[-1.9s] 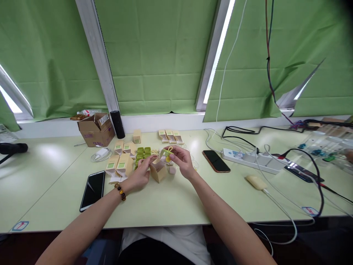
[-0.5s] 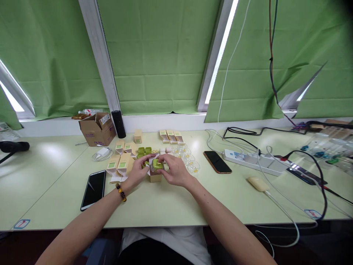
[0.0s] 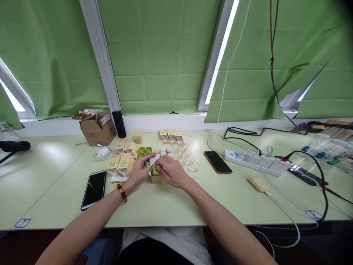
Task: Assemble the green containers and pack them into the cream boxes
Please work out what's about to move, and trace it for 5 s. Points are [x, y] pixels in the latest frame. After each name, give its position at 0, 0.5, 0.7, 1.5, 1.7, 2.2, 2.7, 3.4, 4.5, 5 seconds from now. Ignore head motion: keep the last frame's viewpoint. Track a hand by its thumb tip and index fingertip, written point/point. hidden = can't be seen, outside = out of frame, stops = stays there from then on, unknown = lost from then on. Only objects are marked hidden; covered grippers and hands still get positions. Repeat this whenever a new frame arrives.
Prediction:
left hand: [148, 169]/[155, 156] [148, 170]/[156, 156] [149, 168]/[156, 155] [152, 168]/[154, 159] [152, 167]/[151, 159] [151, 168]/[152, 167] [147, 168]/[152, 167] [151, 171]/[151, 173] [147, 163]/[143, 171] [147, 162]/[146, 167]
right hand: [158, 168]/[157, 169] [157, 168]/[156, 172] [157, 167]/[155, 170] [159, 166]/[161, 156] [159, 167]/[160, 157] [164, 169]/[161, 162] [160, 170]/[159, 169] [160, 170]/[160, 172] [169, 164]/[167, 163] [169, 162]/[167, 163]

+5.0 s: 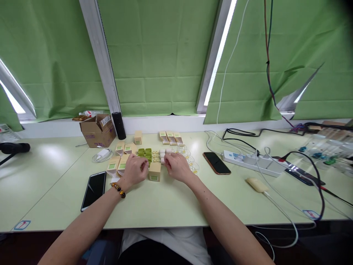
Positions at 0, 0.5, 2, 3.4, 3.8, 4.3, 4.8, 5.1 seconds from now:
cream cardboard box: [155, 172] [156, 172] [146, 135] stops
left hand: [147, 163]/[146, 168] [156, 176]/[161, 162] [151, 147]/[151, 142] [155, 144]/[152, 138] [157, 143]/[157, 135] [145, 161]/[150, 159] [140, 172]/[140, 167] [140, 175]/[139, 173]
right hand: [169, 163]/[167, 164] [169, 160]/[168, 160] [165, 160]/[163, 155] [164, 163]/[161, 157] [161, 166]/[160, 165] [151, 184]/[153, 185] stops

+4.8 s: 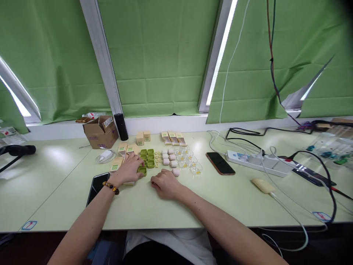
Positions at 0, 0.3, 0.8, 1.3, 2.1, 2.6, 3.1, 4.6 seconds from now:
green container base: [142, 171] [144, 172] [151, 169] [157, 162] [157, 167] [147, 157] [148, 158] [154, 166]
left hand: [143, 173]/[143, 168] [143, 176]/[142, 174] [149, 170]/[149, 173] [151, 170]/[156, 168] [156, 173]/[161, 160] [150, 164]/[146, 151] [150, 165]/[146, 153] [157, 173]/[153, 160]
right hand: [155, 185]/[156, 185] [155, 184]/[156, 185] [157, 176]/[157, 174] [158, 167]/[159, 158] [160, 170]/[155, 163] [164, 168]/[161, 168] [161, 172]/[158, 173] [161, 167]/[156, 166]

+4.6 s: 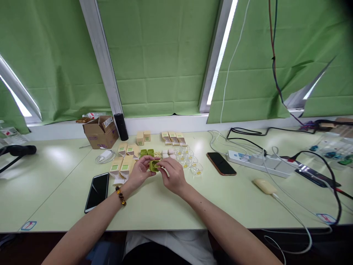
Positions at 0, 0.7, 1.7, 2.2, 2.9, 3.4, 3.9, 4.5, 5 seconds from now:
small pale yellow ring handle: [158, 165] [157, 167] [152, 164] [152, 162] [151, 162] hidden hidden hidden hidden
left hand: [157, 174]/[153, 160] [158, 176]/[154, 163] [157, 171]/[154, 157] [154, 163]/[153, 164] [151, 161]/[150, 161] [156, 169]/[157, 158] stops
right hand: [160, 167]/[156, 167] [160, 166]/[157, 169] [160, 170]/[156, 157] [161, 169]/[159, 159] [161, 168]/[160, 157] [161, 169]/[157, 158] [162, 169]/[156, 165] stops

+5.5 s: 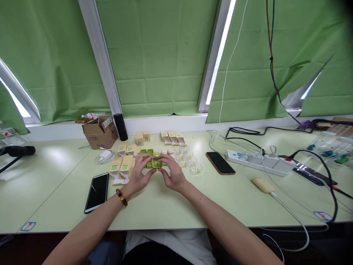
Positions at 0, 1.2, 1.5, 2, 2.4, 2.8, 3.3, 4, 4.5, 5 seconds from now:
green container base: [157, 163] [158, 167] [157, 165] [154, 163] [150, 161] [150, 160] [150, 159] [149, 158] [150, 159] [152, 163]
small pale yellow ring handle: hidden [158, 167] [155, 164] [149, 163] [145, 161] [145, 161] [144, 161] [145, 160] [145, 161] [147, 164]
white rounded insert: hidden hidden hidden hidden [175, 172] [175, 171] [162, 165] [165, 156] [164, 155] [159, 163]
left hand: [155, 168]/[155, 157] [159, 172]/[158, 158] [159, 171]/[157, 159] [158, 170]/[155, 159] [155, 167]/[150, 156] [155, 166]/[149, 156] [154, 164]/[148, 155] [154, 164]/[148, 155] [154, 165]/[149, 154] [157, 170]/[151, 157]
right hand: [161, 169]/[158, 162] [162, 158]/[162, 168] [161, 159]/[161, 169] [162, 158]/[163, 166] [172, 160]/[171, 160] [179, 171]/[177, 171] [169, 164]/[162, 165] [167, 157]/[163, 155] [166, 156]/[163, 157] [159, 164]/[158, 162]

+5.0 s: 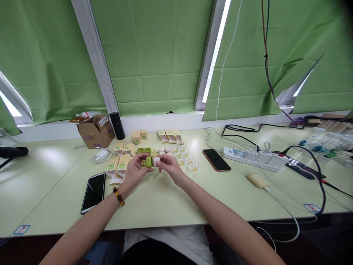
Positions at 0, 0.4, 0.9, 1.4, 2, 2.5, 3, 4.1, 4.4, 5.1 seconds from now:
left hand: [154, 169]/[148, 156] [155, 170]/[149, 157] [155, 171]/[150, 159] [154, 167]/[150, 154] [152, 165]/[156, 158] [153, 164]/[155, 158] [151, 164]/[154, 157] [148, 162]/[152, 158] [147, 160]/[152, 157] [149, 166]/[147, 152]

